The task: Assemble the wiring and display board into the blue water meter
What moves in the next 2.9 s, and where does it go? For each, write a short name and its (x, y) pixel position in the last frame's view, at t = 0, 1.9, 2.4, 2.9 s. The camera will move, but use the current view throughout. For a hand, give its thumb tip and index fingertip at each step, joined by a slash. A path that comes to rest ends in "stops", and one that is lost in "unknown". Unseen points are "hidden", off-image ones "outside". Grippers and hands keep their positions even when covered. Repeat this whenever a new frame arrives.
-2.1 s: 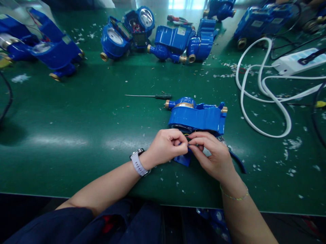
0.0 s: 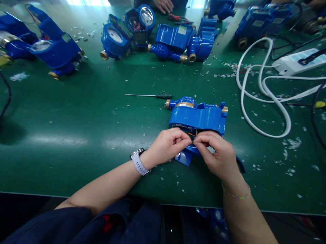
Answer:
bunch of thin meter wires: (193, 138) hidden hidden (185, 141)
left hand: (190, 141)/(189, 144) (122, 107)/(128, 108) (51, 91)/(84, 104) (186, 138)/(182, 138)

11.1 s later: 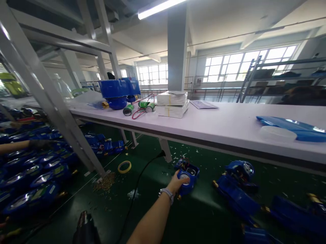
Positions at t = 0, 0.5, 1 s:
blue water meter with open housing and white dial: (186, 178) (214, 210) outside

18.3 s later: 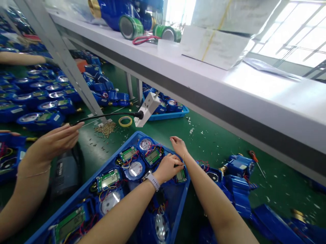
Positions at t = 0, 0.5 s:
left hand: (183, 167)/(185, 167) (180, 163)/(181, 156)
right hand: (168, 139)/(169, 139) (161, 144)/(156, 141)

